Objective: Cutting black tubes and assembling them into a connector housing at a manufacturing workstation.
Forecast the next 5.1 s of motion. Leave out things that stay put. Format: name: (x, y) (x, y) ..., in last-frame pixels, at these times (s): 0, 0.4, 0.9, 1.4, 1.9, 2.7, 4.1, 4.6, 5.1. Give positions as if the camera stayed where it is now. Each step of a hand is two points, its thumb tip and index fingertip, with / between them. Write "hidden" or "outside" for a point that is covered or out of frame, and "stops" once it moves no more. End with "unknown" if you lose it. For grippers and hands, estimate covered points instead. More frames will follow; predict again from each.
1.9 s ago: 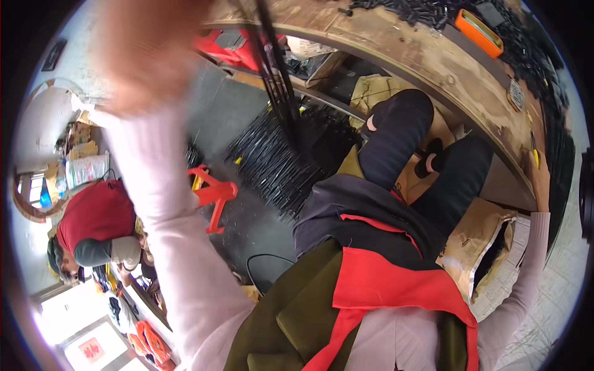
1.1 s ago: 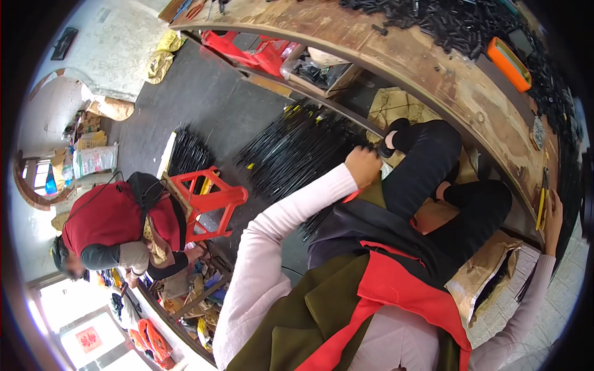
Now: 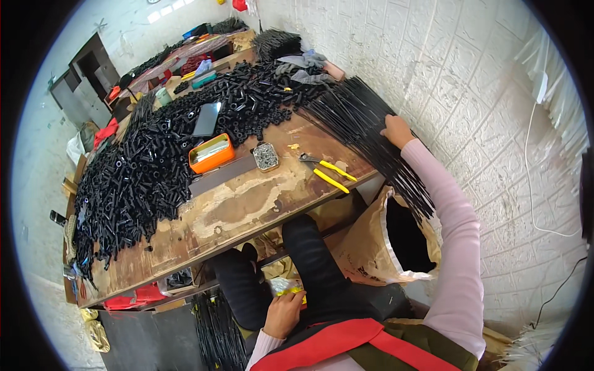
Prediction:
bundle of thin black ribs: hidden hidden (382, 68) (223, 184) (177, 245) (190, 203) (205, 240) (209, 246) (211, 250)
left hand: (301, 303)/(304, 293) (297, 304)/(299, 294) (296, 303)/(300, 295) (230, 214)/(253, 201) (170, 247)/(197, 226) (197, 208)/(210, 202) (199, 242)/(228, 230) (208, 261)/(240, 248) (200, 252)/(230, 240)
right hand: (382, 133)/(388, 124) (386, 125)/(391, 121) (367, 53)/(375, 63) (206, 135)/(205, 160) (363, 142)/(369, 135) (291, 98)/(290, 101) (175, 187)/(166, 198) (177, 198)/(168, 200) (177, 210)/(171, 211)

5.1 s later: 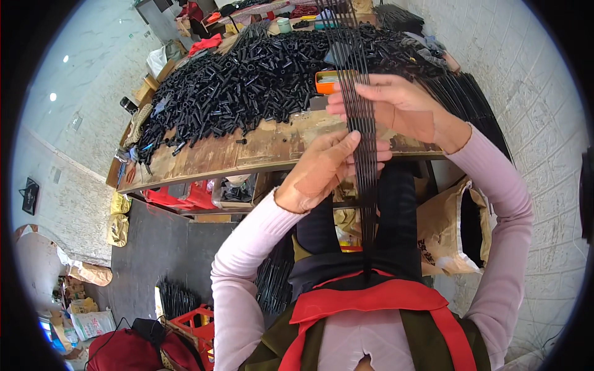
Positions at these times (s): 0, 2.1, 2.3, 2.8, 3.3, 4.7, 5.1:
bundle of thin black ribs: (363, 134) (344, 110) (340, 109) (345, 124) (341, 133) stops
left hand: (356, 130)/(376, 137) (360, 140)/(365, 118) (359, 137)/(364, 115) (352, 121)/(354, 103) (346, 109)/(349, 100) (341, 113)/(345, 104) (346, 117)/(352, 106)
right hand: (358, 85)/(335, 90) (340, 83)/(342, 83) (340, 80)/(340, 81) (338, 71)/(337, 71) (384, 114)/(359, 98) (388, 108)/(369, 91) (381, 112)/(362, 97)

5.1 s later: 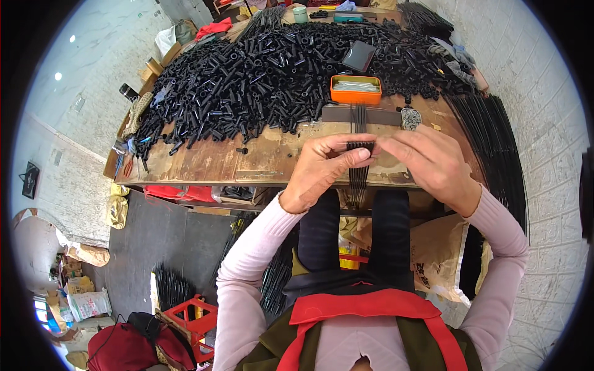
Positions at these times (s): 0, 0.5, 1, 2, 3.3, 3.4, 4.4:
bundle of thin black ribs: (358, 173) (359, 166) (364, 157) (360, 159) hidden hidden (363, 157)
thin silver wire: (364, 142) (353, 138) (386, 181) (365, 179) hidden hidden (386, 181)
left hand: (365, 153)/(373, 138) (354, 190)/(361, 156) (365, 198)/(383, 162) (363, 196)/(379, 162) unknown
right hand: (408, 155)/(389, 136) (404, 117)/(395, 102) (361, 87)/(359, 86) (381, 113)/(374, 108) (374, 109)/(368, 103) (374, 110)/(368, 103) (363, 85)/(363, 85)

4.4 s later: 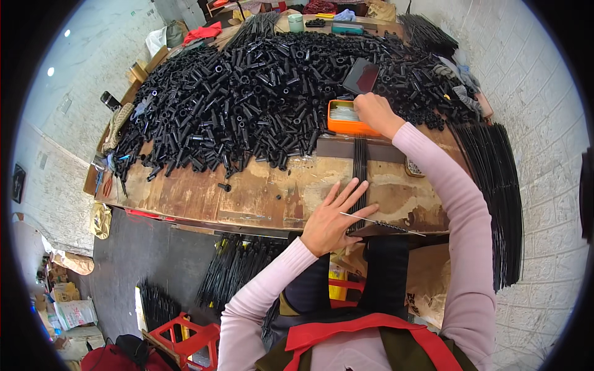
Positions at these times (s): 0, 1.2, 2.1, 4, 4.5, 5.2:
bundle of thin black ribs: (359, 197) hidden (353, 219) (393, 276) (351, 250) (355, 244)
thin silver wire: (382, 224) hidden (338, 287) hidden hidden hidden
right hand: (360, 108)/(360, 108) (378, 143)/(367, 137) (380, 146)/(374, 130) (445, 204)/(413, 225) (355, 255)/(342, 258) (348, 244)/(345, 242)

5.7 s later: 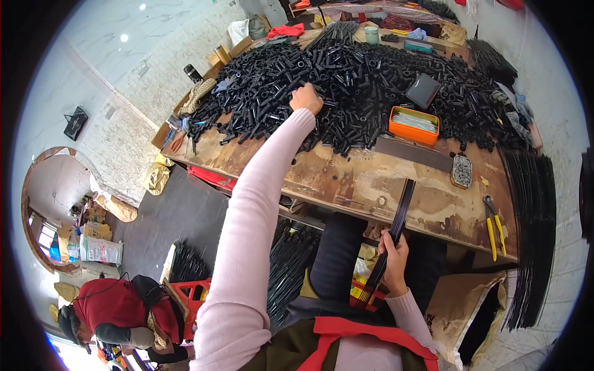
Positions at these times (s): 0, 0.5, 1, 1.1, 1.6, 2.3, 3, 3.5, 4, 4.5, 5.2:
bundle of thin black ribs: (390, 243) (391, 243) (389, 237) (381, 241) (361, 321) (354, 326) stops
short black plastic connector: hidden hidden (313, 150) (355, 160) (343, 199) (330, 222) (345, 247) (354, 252) (352, 250) (355, 252) (354, 257)
long black plastic sleeve connector: hidden hidden hidden hidden hidden (322, 234) (325, 252) (330, 255) (326, 253) (328, 256) (326, 260)
left hand: (322, 102)/(315, 95) (322, 97)/(317, 93) (330, 157)/(331, 159) (368, 168)/(370, 167) (385, 226)/(393, 220) (335, 221)/(341, 224) (340, 247)/(349, 246) (347, 252)/(357, 244) (347, 254)/(354, 245) (349, 257)/(356, 250) (347, 259)/(355, 251)
right hand: (385, 235)/(383, 235) (388, 233)/(385, 233) (382, 233)/(380, 231) (382, 235)/(373, 234) (362, 277)/(359, 278) (355, 287)/(355, 286) stops

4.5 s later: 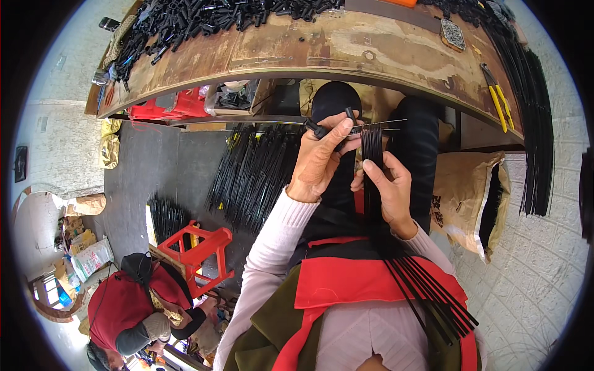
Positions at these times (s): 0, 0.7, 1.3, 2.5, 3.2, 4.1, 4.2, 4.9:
short black plastic connector: (352, 118) (352, 124) (353, 125) (357, 131) stops
long black plastic sleeve connector: (318, 130) (317, 135) (318, 142) (327, 147) (326, 109) (351, 100) (348, 96) (354, 95)
left hand: (346, 124)/(352, 116) (346, 127)/(351, 117) (350, 139)/(351, 119) (348, 142)/(364, 137) (362, 109)/(379, 105) (355, 111)/(355, 95) (355, 109)/(354, 94) (355, 109)/(350, 92)

